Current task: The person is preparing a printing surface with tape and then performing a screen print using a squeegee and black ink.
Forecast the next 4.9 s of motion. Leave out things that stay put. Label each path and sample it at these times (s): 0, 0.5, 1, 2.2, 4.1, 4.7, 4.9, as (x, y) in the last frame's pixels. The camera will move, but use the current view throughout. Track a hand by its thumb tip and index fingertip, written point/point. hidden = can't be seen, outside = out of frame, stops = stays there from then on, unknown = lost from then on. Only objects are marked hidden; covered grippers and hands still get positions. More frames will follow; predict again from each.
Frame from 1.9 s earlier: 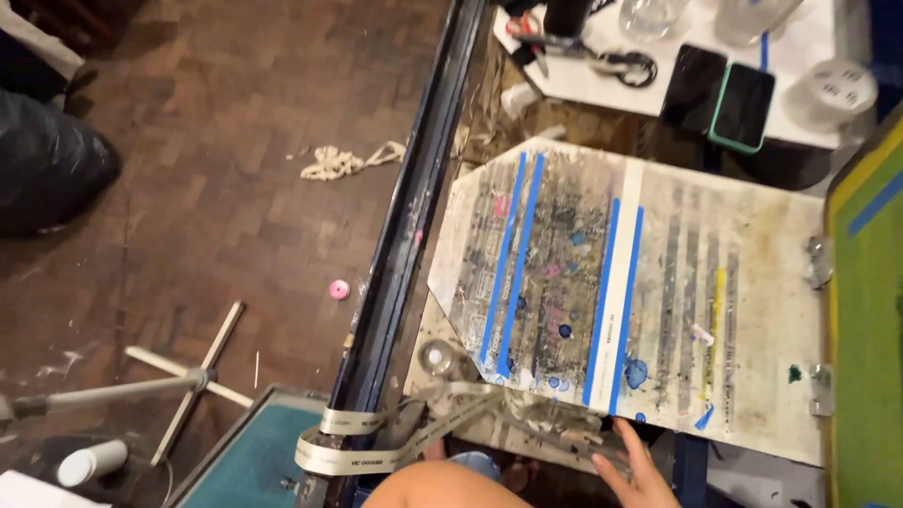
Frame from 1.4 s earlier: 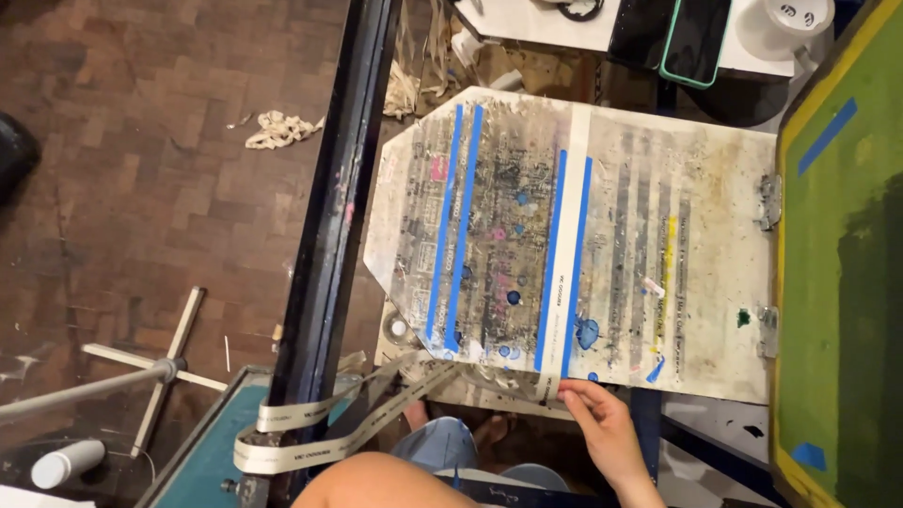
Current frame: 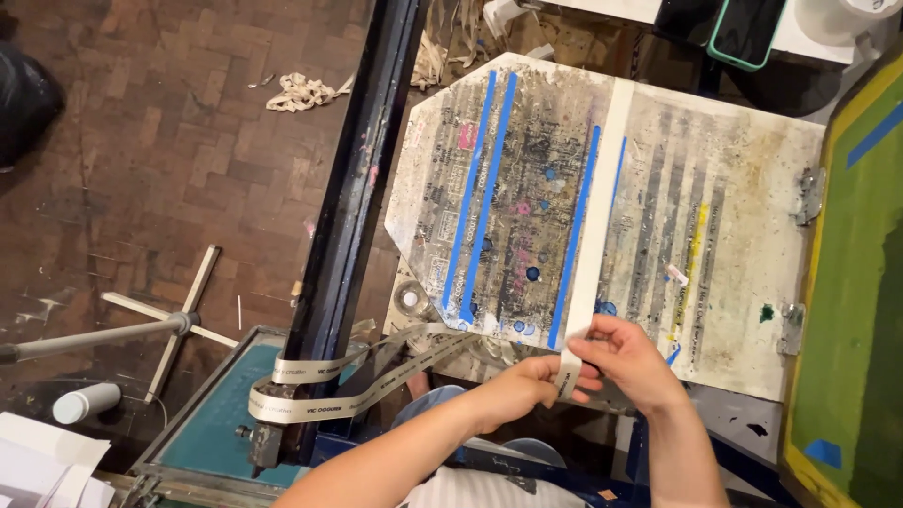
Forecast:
cream printed ribbon: (594, 247) (594, 247) (595, 245) (606, 220) (307, 417) stops
green mesh printing screen: (854, 289) (854, 289) (854, 289) (854, 289) (854, 289) (572, 235) (563, 239)
left hand: (549, 401)/(596, 374) (532, 395)/(568, 364) (531, 394)/(568, 365) (643, 175)/(643, 134) (527, 467)/(565, 377) (236, 421)/(180, 382) (230, 440)/(182, 400)
right hand: (572, 342)/(579, 352) (561, 342)/(576, 343) (561, 340)/(574, 338) (560, 343)/(594, 303) outside/(898, 480) (604, 453)/(583, 434) (542, 410)/(563, 414)

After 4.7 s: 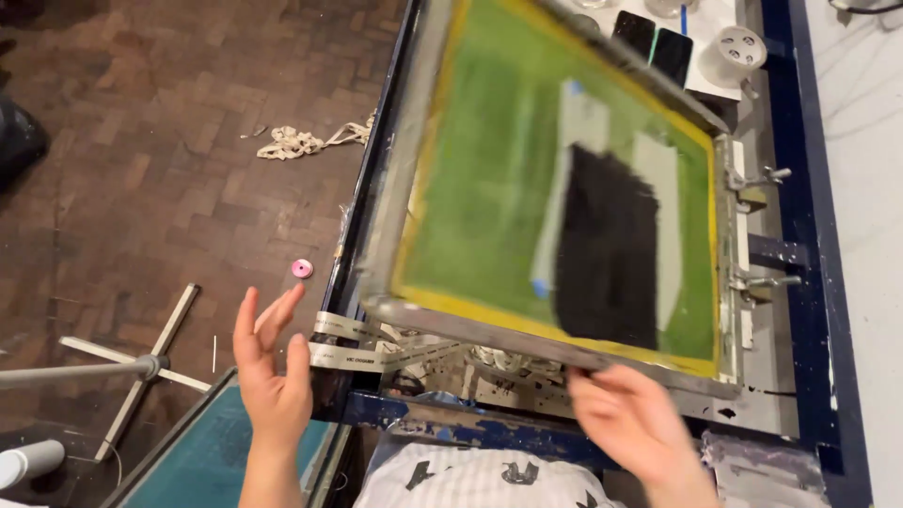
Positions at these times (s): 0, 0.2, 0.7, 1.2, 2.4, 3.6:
green mesh printing screen: (557, 198) (546, 217) (542, 228) stops
metal-handled squeegee: (762, 473) (762, 473) (762, 473) (735, 474) (562, 205) (558, 193)
left hand: (294, 337)/(255, 293) (289, 352)/(256, 308) (383, 309)/(366, 264) (443, 245)/(454, 212) (552, 220)/(551, 198) (467, 356)/(478, 359)
right hand: (598, 380)/(579, 369) (540, 366)/(558, 369) (579, 385)/(547, 369) (789, 499)/outside (568, 222)/(591, 203) (567, 219)/(596, 209)

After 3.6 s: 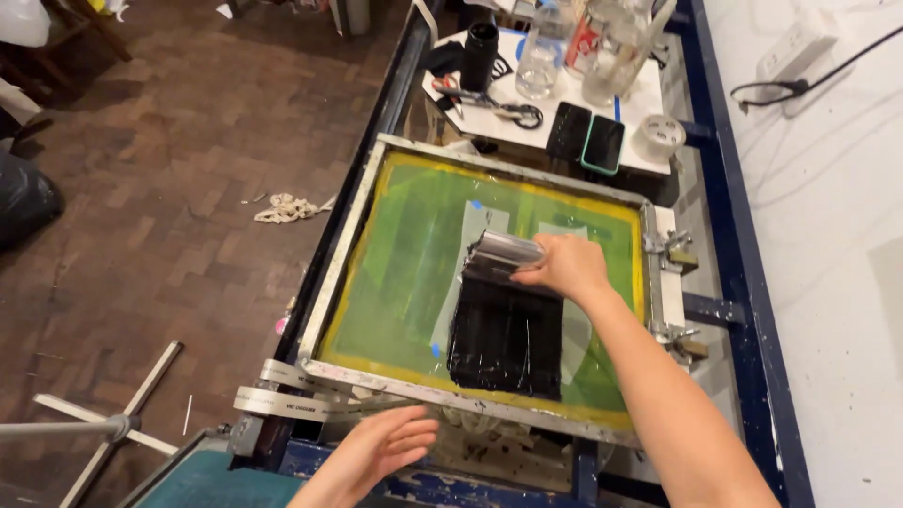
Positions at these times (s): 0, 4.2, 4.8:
cream printed ribbon: (289, 405) (522, 285) (554, 284)
metal-handled squeegee: (508, 254) outside outside
left hand: (409, 404)/(425, 409) outside (504, 349)/(531, 351)
right hand: (511, 276)/(537, 268) (524, 394)/(518, 393) (552, 402)/(542, 396)

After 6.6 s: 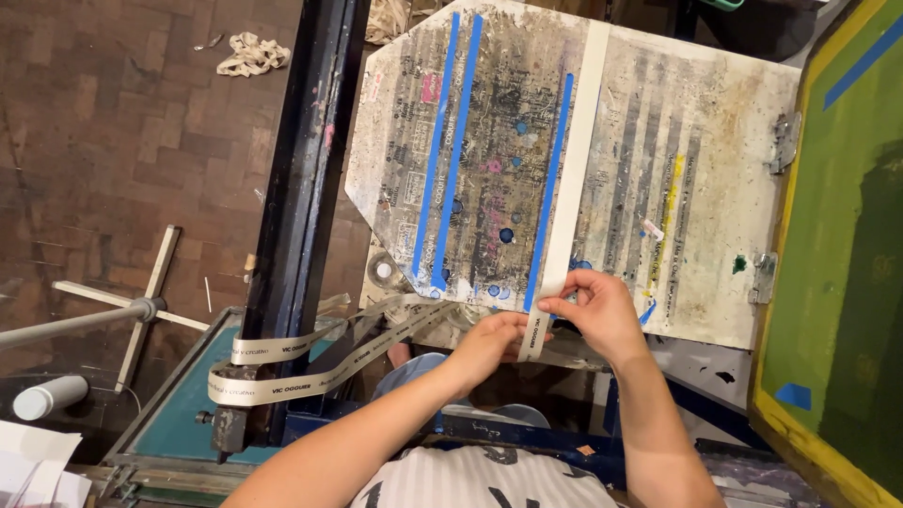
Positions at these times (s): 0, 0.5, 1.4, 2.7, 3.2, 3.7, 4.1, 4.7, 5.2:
cream printed ribbon: (569, 202) (569, 201) (607, 176) (573, 189) (262, 400) stops
green mesh printing screen: (837, 240) (837, 240) (837, 240) (837, 240) (837, 240) (894, 186) (539, 240) (561, 235) (561, 235)
metal-handled squeegee: (743, 480) (743, 480) (743, 480) (743, 480) (743, 480) (743, 480) (743, 480) (743, 480) (751, 498)
left hand: (520, 330)/(543, 322) (522, 332)/(544, 323) (671, 98)/(660, 44) (600, 92)/(596, 30) (518, 378)/(550, 313) (193, 447)/(255, 419) (127, 498)/(177, 485) unknown
right hand: (540, 308)/(552, 294) (540, 309)/(553, 296) (541, 305)/(566, 277) (551, 305)/(595, 244) unknown

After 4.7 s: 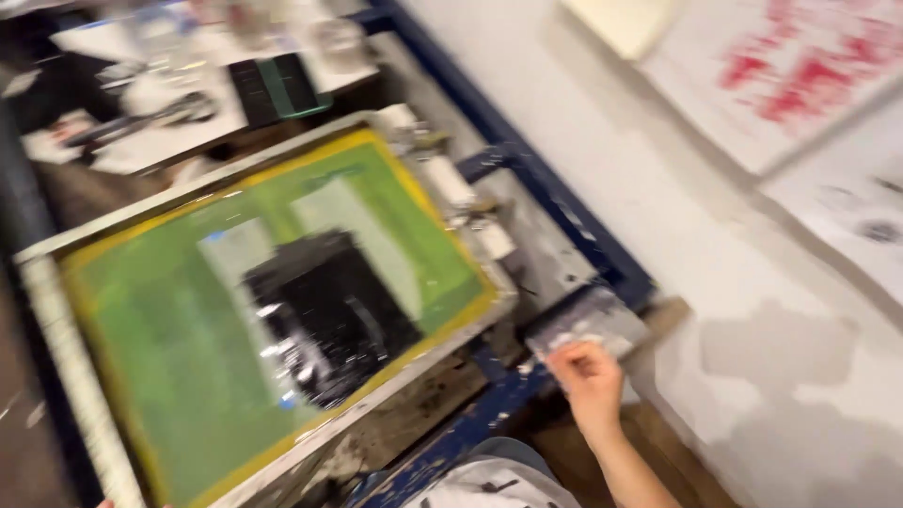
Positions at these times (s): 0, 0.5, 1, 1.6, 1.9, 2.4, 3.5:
green mesh printing screen: (282, 310) (282, 310) (282, 310) (282, 310) (282, 310) (282, 310) (265, 323)
metal-handled squeegee: (586, 332) (589, 336) (289, 257) (291, 258) (306, 289) (341, 341) (272, 248)
right hand: (553, 359)/(559, 364) (604, 346)/(599, 351) (317, 265)/(296, 239) (300, 278)/(312, 245) (321, 310)/(329, 278) (356, 362)/(365, 326) (291, 256)/(305, 233)

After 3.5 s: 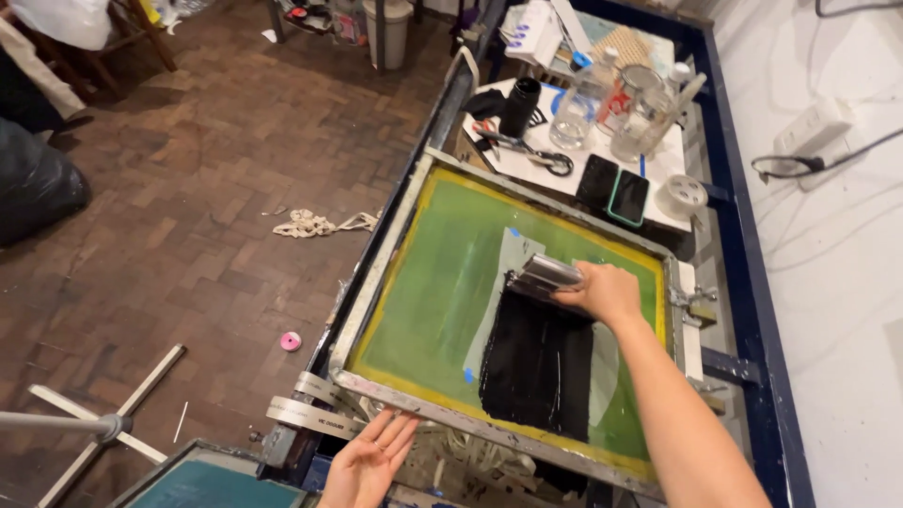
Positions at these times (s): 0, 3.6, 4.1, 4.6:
cream printed ribbon: (313, 418) (313, 418) (548, 312) (554, 309)
green mesh printing screen: (511, 317) (725, 316) stops
right hand: (551, 293)/(573, 288) (536, 473)/(551, 450) (536, 433)/(531, 429) (552, 420)/(541, 414)

